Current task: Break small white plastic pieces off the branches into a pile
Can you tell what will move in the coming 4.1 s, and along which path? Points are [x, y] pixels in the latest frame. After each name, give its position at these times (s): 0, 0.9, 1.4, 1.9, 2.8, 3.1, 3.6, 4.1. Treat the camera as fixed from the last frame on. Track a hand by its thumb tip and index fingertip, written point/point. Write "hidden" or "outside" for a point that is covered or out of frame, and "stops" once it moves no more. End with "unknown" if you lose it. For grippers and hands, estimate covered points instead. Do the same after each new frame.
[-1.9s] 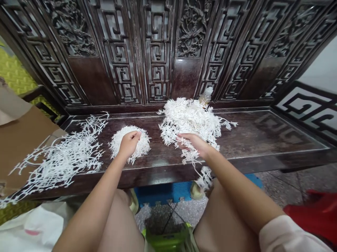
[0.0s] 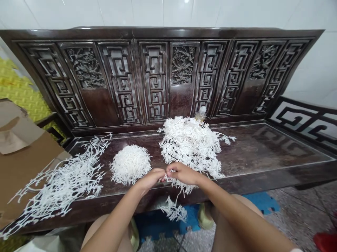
white plastic branch with sprigs: [176, 193] [189, 188] [173, 189] [183, 194] [168, 183] [167, 182] [166, 187] [177, 176]
left hand: [166, 174]/[163, 179] [160, 164]/[161, 169] [170, 174]/[169, 178] [147, 162]/[142, 169] [166, 162]/[167, 161] [166, 164]/[166, 171] [159, 163]/[162, 168] [136, 156]/[136, 157]
right hand: [167, 174]/[169, 178] [169, 171]/[171, 177] [171, 176]/[173, 182] [184, 178]/[187, 183] [168, 163]/[169, 167] [167, 162]/[168, 167] [164, 165]/[168, 173] [186, 149]/[191, 159]

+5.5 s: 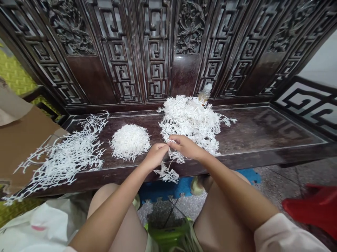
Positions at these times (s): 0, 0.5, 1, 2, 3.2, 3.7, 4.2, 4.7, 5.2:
white plastic branch with sprigs: [171, 161] [189, 139] [170, 152] [170, 157] [173, 149] [174, 148] [254, 134] [239, 129] [212, 140]
left hand: [168, 147]/[163, 153] [167, 154]/[163, 160] [167, 143]/[166, 148] [166, 144]/[163, 151] [169, 146]/[166, 153] [166, 142]/[163, 149] [135, 131]/[137, 133] [180, 153]/[178, 153] [190, 159]/[187, 160]
right hand: [169, 142]/[173, 147] [188, 121]/[190, 125] [171, 136]/[179, 140] [168, 142]/[171, 148] [170, 141]/[172, 146] [174, 131]/[174, 135] [251, 108]/[238, 111] [227, 108]/[221, 114] [209, 118]/[205, 118]

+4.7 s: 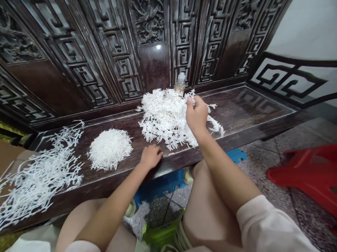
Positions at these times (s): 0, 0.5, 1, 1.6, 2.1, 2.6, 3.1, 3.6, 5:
white plastic branch with sprigs: [206, 118] [184, 133] [163, 147] [144, 151] [147, 152] [153, 151] [160, 144] [153, 150] [151, 148]
left hand: [160, 150]/[159, 150] [173, 154]/[170, 155] [134, 142]/[135, 144] [112, 137]/[112, 139] [139, 139]/[144, 144] [143, 140]/[142, 149] [134, 139]/[132, 151] [110, 142]/[108, 143] [135, 136]/[138, 147]
right hand: [191, 97]/[188, 105] [178, 110]/[175, 111] [153, 130]/[150, 131] [136, 137]/[141, 140] [138, 134]/[143, 139] [141, 131]/[146, 140] [152, 121]/[157, 129] [145, 129]/[150, 137] [147, 126]/[149, 134]

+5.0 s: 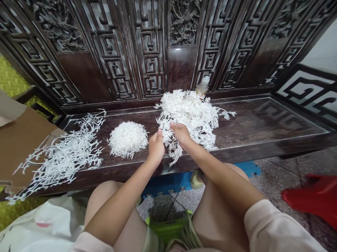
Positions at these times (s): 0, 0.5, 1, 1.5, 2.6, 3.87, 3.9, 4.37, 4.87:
white plastic branch with sprigs: [173, 143] [183, 142] [175, 145] [172, 146] [173, 144] [174, 148] [174, 148] [177, 145] [178, 145]
left hand: [161, 129]/[161, 140] [127, 129]/[126, 135] [143, 128]/[143, 129] [168, 134]/[171, 141] [160, 133]/[161, 140] [167, 142]/[163, 149] [167, 141]/[163, 149] [167, 137]/[163, 144] [163, 135]/[165, 140]
right hand: [170, 122]/[171, 130] [178, 119]/[180, 127] [170, 123]/[172, 131] [167, 125]/[170, 133] [168, 122]/[169, 131] [168, 127]/[168, 135] [168, 127]/[168, 134] [171, 124]/[171, 132] unknown

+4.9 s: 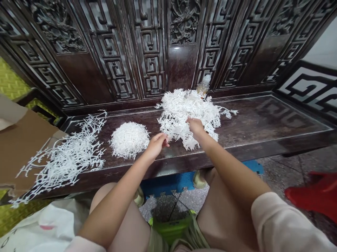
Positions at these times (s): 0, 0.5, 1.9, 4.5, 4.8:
white plastic branch with sprigs: [180, 145] [181, 144] [191, 135] [194, 137] [172, 148]
left hand: [166, 136]/[168, 141] [163, 138]/[167, 139] [170, 142]/[171, 148] [152, 131]/[151, 140] [132, 134]/[132, 136]

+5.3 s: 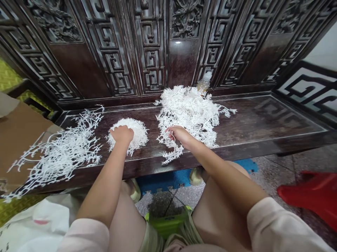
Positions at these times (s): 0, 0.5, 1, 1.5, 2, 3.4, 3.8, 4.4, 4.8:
white plastic branch with sprigs: [171, 147] [171, 147] [168, 146] [166, 138] [164, 136] [171, 145] [175, 135] [181, 131] [175, 141]
left hand: [130, 129]/[127, 131] [131, 126]/[130, 123] [136, 125]/[137, 124] [168, 136]/[168, 134] [166, 130]/[164, 128] [166, 131]/[168, 137] [169, 133]/[168, 142] [181, 144]/[178, 154] [132, 131]/[129, 136]
right hand: [169, 129]/[167, 131] [167, 126]/[169, 131] [166, 127]/[167, 129] [168, 123]/[169, 126] [166, 123]/[168, 126] [165, 124]/[170, 132] [167, 122]/[169, 128] [181, 116]/[180, 121] [169, 122]/[170, 130]

